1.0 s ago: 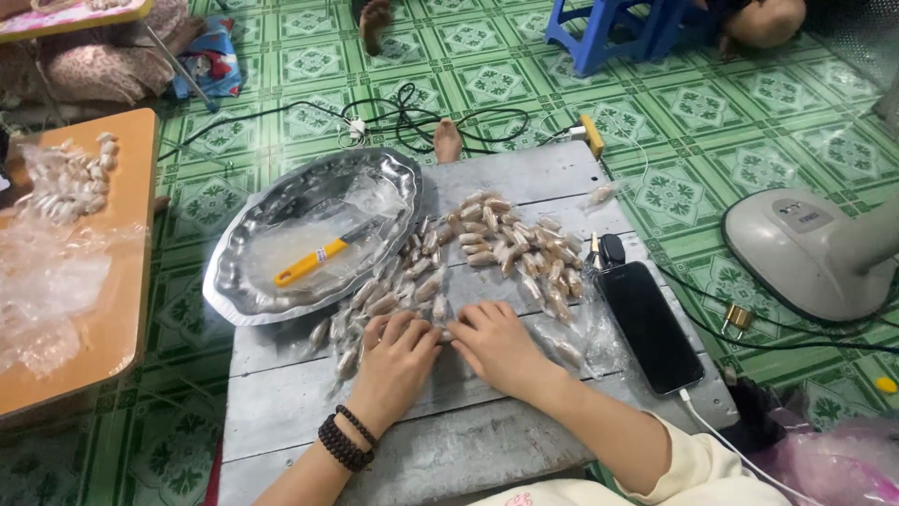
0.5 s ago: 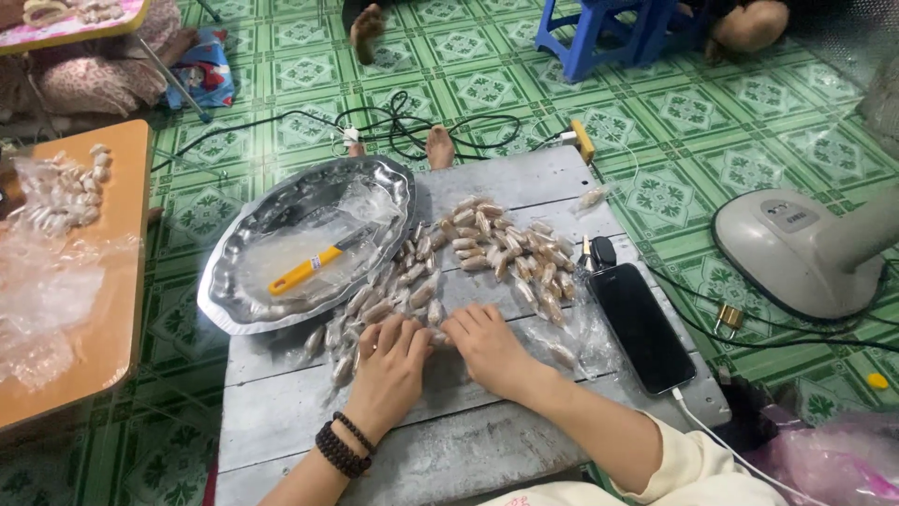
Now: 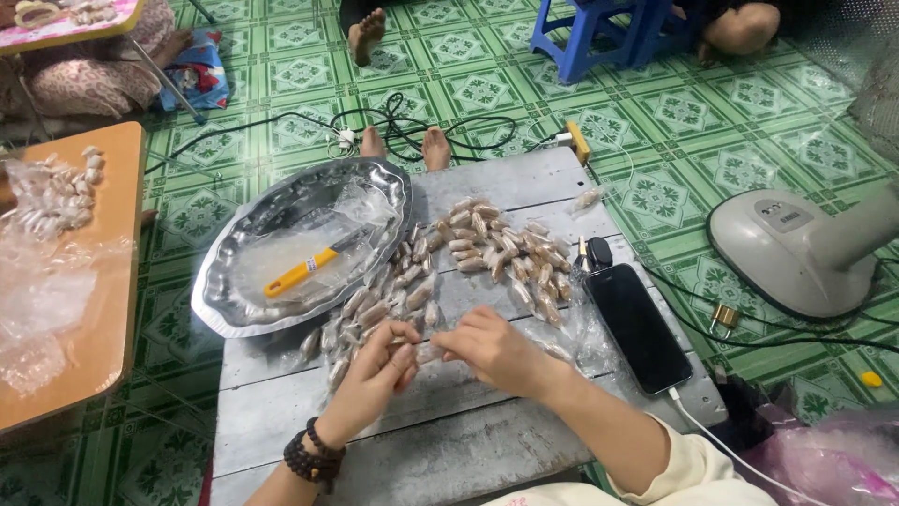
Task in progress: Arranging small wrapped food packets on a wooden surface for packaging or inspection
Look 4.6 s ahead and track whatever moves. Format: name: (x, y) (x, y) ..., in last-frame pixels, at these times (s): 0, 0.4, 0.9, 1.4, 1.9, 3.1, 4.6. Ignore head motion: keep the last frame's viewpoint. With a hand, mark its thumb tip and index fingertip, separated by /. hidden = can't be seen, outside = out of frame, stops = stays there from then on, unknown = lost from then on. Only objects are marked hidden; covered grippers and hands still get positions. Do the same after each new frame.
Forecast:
left hand: (412, 351)/(420, 342) (427, 365)/(420, 348) (424, 359)/(411, 351) (421, 362)/(408, 357) (412, 365)/(414, 358) (428, 360)/(409, 363) (423, 343)/(418, 333)
right hand: (445, 356)/(433, 344) (451, 356)/(445, 360) (445, 349)/(435, 359) (443, 349)/(424, 358) (439, 359)/(425, 357) (435, 357)/(439, 374) (438, 346)/(431, 333)

